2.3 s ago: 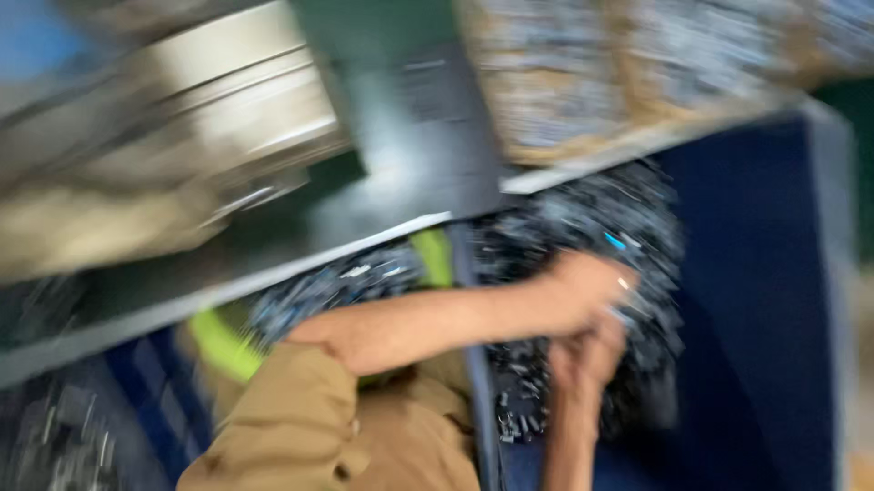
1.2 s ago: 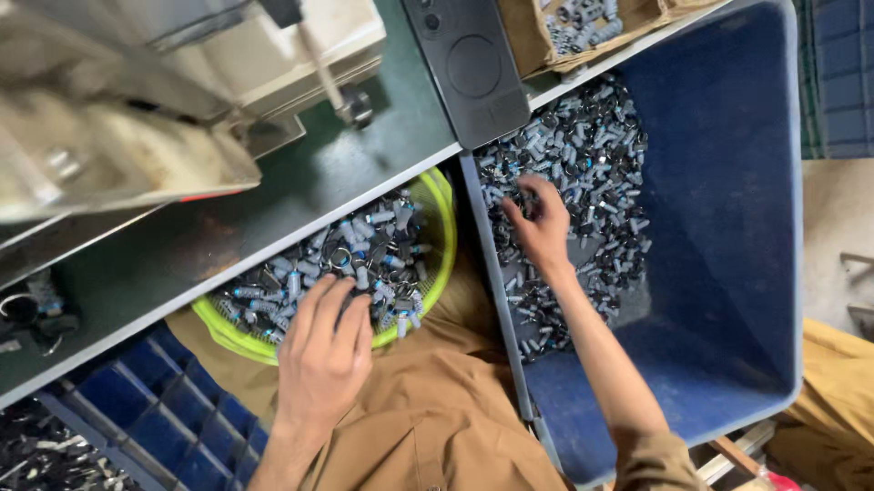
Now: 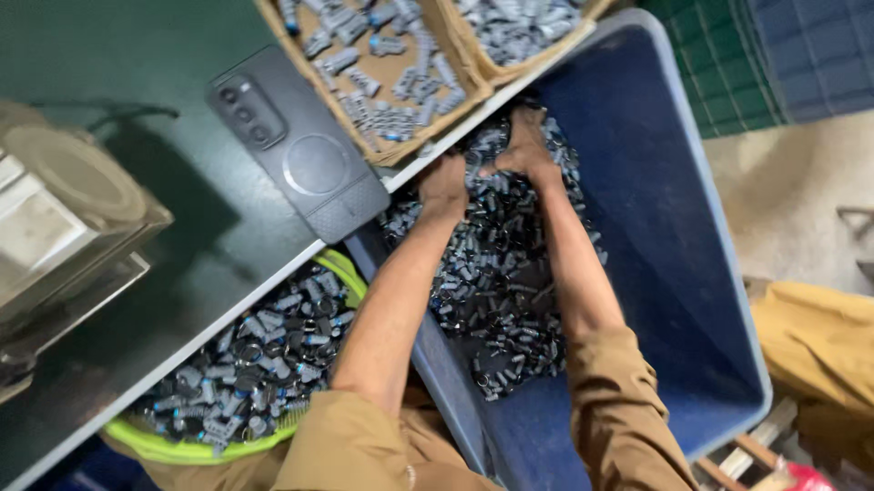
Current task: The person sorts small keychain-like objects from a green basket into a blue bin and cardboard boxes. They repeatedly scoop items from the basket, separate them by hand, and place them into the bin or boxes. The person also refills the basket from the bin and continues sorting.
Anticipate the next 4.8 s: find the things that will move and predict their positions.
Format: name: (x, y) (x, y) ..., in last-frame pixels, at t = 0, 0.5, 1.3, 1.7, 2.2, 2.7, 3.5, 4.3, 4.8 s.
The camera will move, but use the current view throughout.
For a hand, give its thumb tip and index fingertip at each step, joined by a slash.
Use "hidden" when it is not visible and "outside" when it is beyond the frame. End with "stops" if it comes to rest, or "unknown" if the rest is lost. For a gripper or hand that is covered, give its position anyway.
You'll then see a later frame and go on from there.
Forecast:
green plastic basket: (243, 366) (243, 366) (243, 366) (243, 366) (243, 366) (243, 366) (294, 323) (247, 379) (201, 433)
handful of lock cylinders with keys: hidden (473, 161) (479, 171) (485, 173) (549, 167) (556, 256) hidden hidden hidden
left hand: (460, 171)/(454, 150) (459, 165)/(447, 125) (456, 167)/(453, 148) (465, 166)/(464, 156) (515, 181)/(516, 162) (316, 410)/(305, 404) (242, 405)/(185, 400) (161, 445)/(110, 446) (200, 464)/(185, 458)
right hand: (461, 176)/(503, 72) (459, 207)/(478, 109) (464, 210)/(478, 136) (469, 208)/(473, 139) (530, 195)/(531, 171) (547, 285)/(541, 256) (418, 325)/(425, 286) (363, 390)/(361, 332) (297, 338)/(271, 330)

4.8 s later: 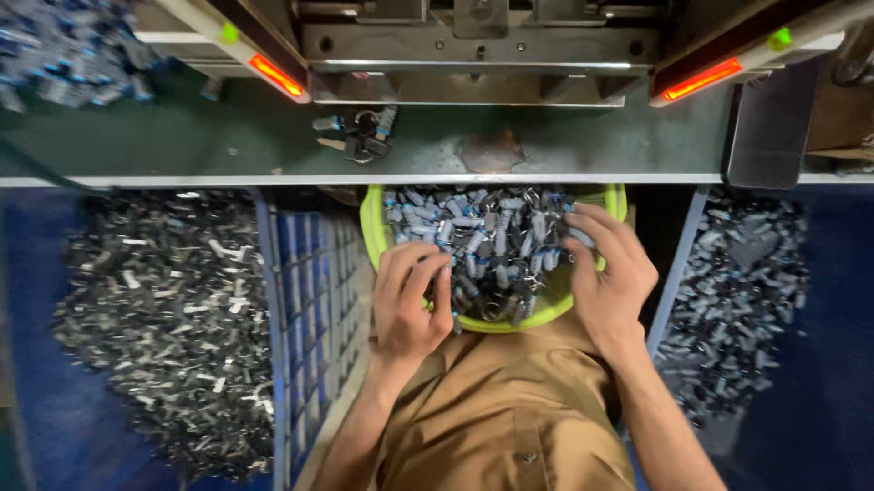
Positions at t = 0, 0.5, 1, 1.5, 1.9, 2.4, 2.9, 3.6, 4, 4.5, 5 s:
bunch of black-headed keys: hidden (507, 313) (485, 299) (436, 281) hidden hidden hidden (483, 276) (454, 265) (441, 269) (445, 264)
gray and blue lock cylinder: hidden (557, 305) (572, 247) (501, 12) (499, 12) hidden hidden hidden hidden hidden hidden
gray and blue lock cylinder: hidden hidden hidden hidden hidden hidden (522, 269) (551, 100) (502, 22) (501, 28) (500, 35)
left hand: (449, 269)/(447, 257) (534, 299)/(533, 279) (491, 285)/(491, 279) (421, 287)/(441, 282) (412, 256)/(417, 265) (474, 284)/(461, 273) (495, 268)/(498, 246) (483, 258)/(487, 248) (464, 253)/(465, 244) (447, 254)/(445, 253) (472, 257)/(463, 242)
right hand: (568, 239)/(569, 218) (573, 290)/(573, 276) (568, 244)/(578, 233) (522, 15)/(517, 19) (532, 182)/(535, 179) (536, 259)/(527, 247) (540, 265)/(534, 255) (557, 120)/(576, 102) (526, 33)/(507, 15) (494, 265)/(484, 234) (509, 255)/(493, 237)

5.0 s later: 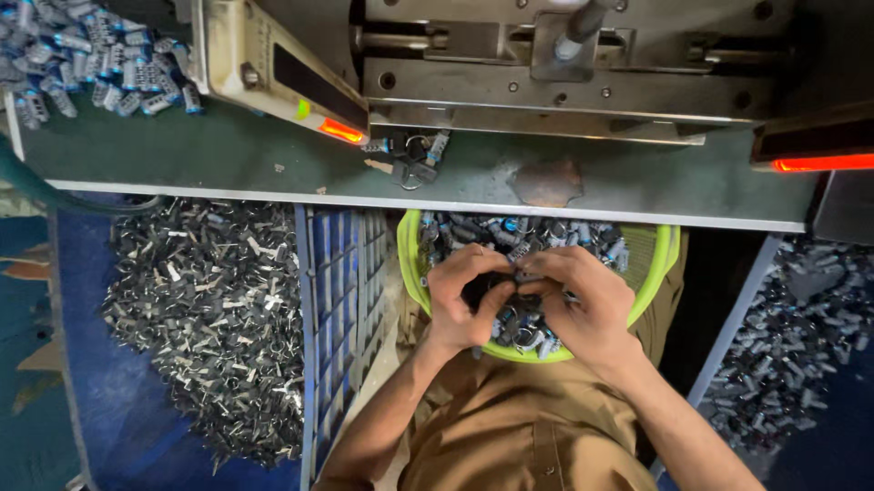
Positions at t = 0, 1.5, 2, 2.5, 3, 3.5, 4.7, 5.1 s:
bunch of black-headed keys: (485, 288) (465, 286) (474, 283) (455, 297) (461, 294) (467, 292) (491, 310) (479, 305)
gray and blue lock cylinder: hidden hidden hidden hidden (545, 292) (629, 118) hidden hidden
left hand: (513, 283)/(505, 266) (494, 271)/(489, 262) (503, 271)/(494, 262) (468, 288)/(458, 287) (520, 311)/(521, 296) (495, 276)/(487, 270) (506, 305)/(501, 281) (496, 298)/(490, 285)

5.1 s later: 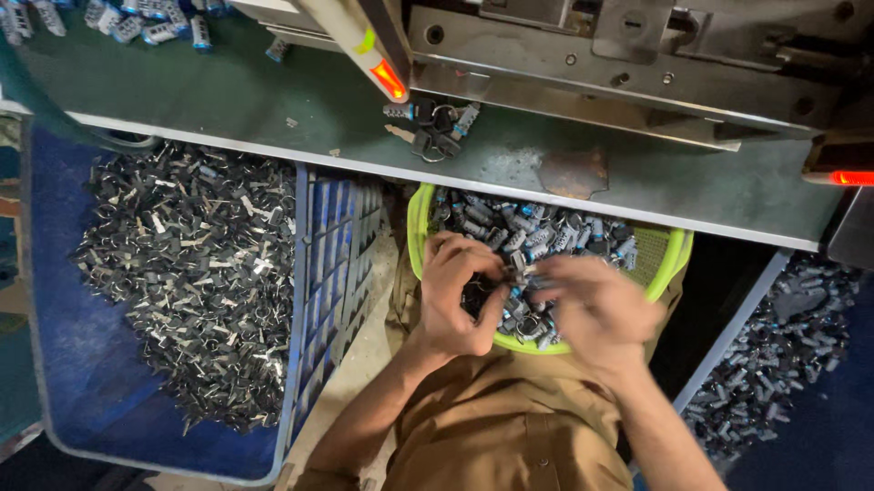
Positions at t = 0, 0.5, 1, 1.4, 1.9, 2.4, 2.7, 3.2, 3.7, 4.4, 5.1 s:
bunch of black-headed keys: (481, 291) (472, 279) (463, 265) (481, 272) (461, 262) (462, 260) (459, 260) (466, 266) (469, 278) (489, 252) (453, 265)
gray and blue lock cylinder: (542, 284) (646, 14) hidden hidden hidden hidden hidden hidden hidden hidden hidden
gray and blue lock cylinder: hidden hidden hidden (518, 272) (639, 189) (670, 8) (644, 12) (644, 30) (644, 30) hidden hidden
gray and blue lock cylinder: hidden hidden hidden hidden hidden hidden hidden hidden (506, 277) (635, 24) (635, 24)
left hand: (499, 286)/(495, 272) (495, 278)/(506, 254) (487, 256)/(484, 235) (499, 282)/(498, 262) (481, 267)/(473, 255) (483, 265)/(474, 253) (479, 263)/(470, 253) (467, 293)/(467, 251) (485, 284)/(485, 269) (496, 298)/(500, 277) (476, 268)/(474, 267)
right hand: (568, 274)/(563, 270) (659, 20)/(658, 20) (514, 288)/(531, 272) (527, 276)/(535, 274) (645, 186)/(684, 188) (706, 54)/(713, 48) (695, 34)/(675, 23) (535, 268)/(524, 263) (523, 276)/(538, 273) (661, 106)/(640, 131) (538, 277)/(532, 258)

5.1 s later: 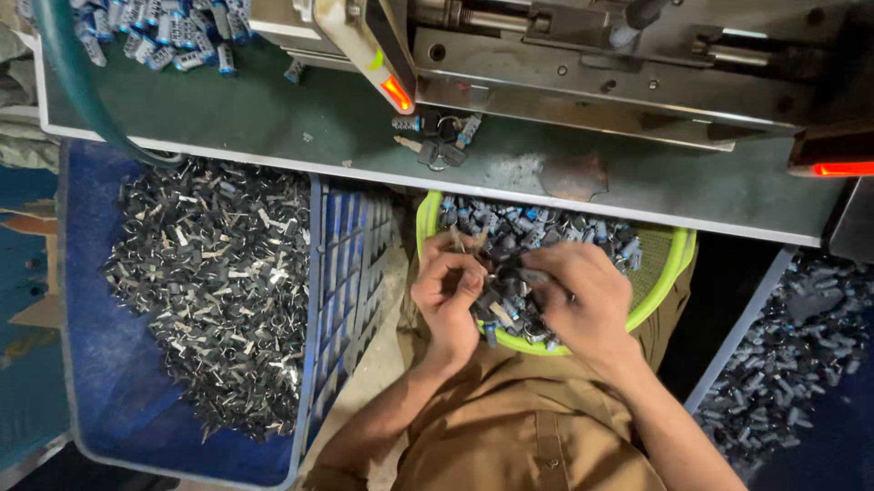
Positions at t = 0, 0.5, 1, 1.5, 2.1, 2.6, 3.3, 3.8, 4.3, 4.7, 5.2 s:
bunch of black-headed keys: (462, 270) (482, 293) (502, 293) (490, 292) (491, 282) (492, 275) (505, 285) (503, 285) (501, 285) (484, 286) (464, 287)
gray and blue lock cylinder: hidden (565, 285) (549, 279) (621, 256) (607, 156) (589, 31) (613, 38) hidden hidden hidden hidden
gray and blue lock cylinder: hidden hidden hidden hidden hidden hidden (542, 273) (549, 269) (641, 14) (630, 28) (617, 42)
left hand: (484, 272)/(482, 272) (497, 285)/(494, 290) (526, 286)/(521, 278) (516, 280)/(509, 278) (491, 313)/(521, 294) (513, 283)/(507, 265) (529, 283)/(522, 268) (534, 290)/(519, 287) (517, 280)/(506, 272) (496, 281)/(514, 279) (492, 274)/(486, 273)
right hand: (545, 280)/(538, 261) (582, 285)/(566, 272) (570, 281)/(570, 275) (606, 254)/(637, 249) unknown

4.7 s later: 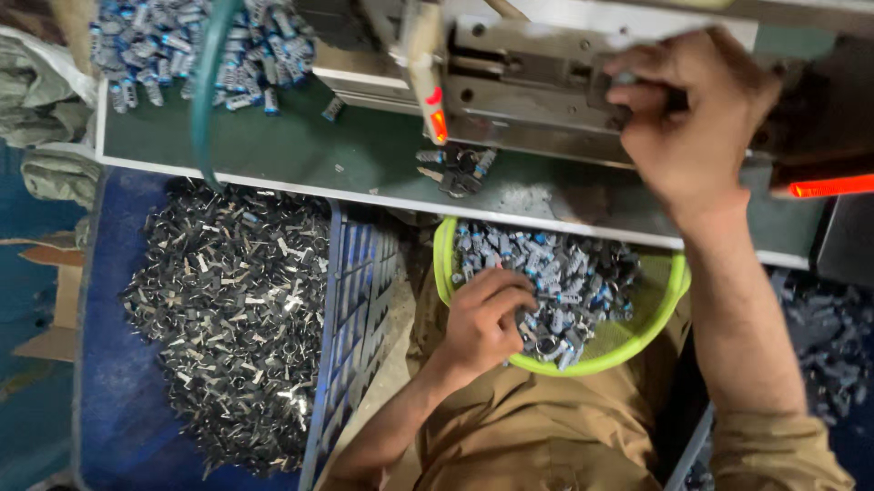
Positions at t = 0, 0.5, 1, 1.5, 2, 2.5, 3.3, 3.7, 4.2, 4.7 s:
bunch of black-headed keys: (497, 309) (477, 310) (522, 313) (482, 302) (513, 307) (506, 306) (483, 295) (482, 294) (494, 307) (488, 311)
gray and blue lock cylinder: hidden hidden (547, 292) (615, 60) (596, 87) (596, 87) hidden hidden hidden hidden
gray and blue lock cylinder: hidden hidden hidden hidden hidden (527, 294) (604, 79) (612, 93) (612, 93) hidden
gray and blue lock cylinder: hidden hidden hidden hidden hidden hidden hidden hidden (534, 299) (641, 151)
left hand: (508, 304)/(525, 302) (504, 298)/(498, 297) (528, 309)/(528, 295) (500, 309)/(502, 291) (528, 309)/(532, 292) (525, 301)/(519, 290) (510, 286)/(504, 280) (505, 287)/(502, 277) (515, 306)/(515, 294) (508, 330)/(512, 311)
right hand: (659, 85)/(641, 76) (555, 302)/(549, 279) (557, 298)/(563, 287) (645, 91)/(656, 78) (651, 184)/(630, 155) (553, 308)/(543, 290) (639, 91)/(644, 99) (545, 308)/(540, 291) (547, 302)/(549, 290) (652, 166)/(668, 158)

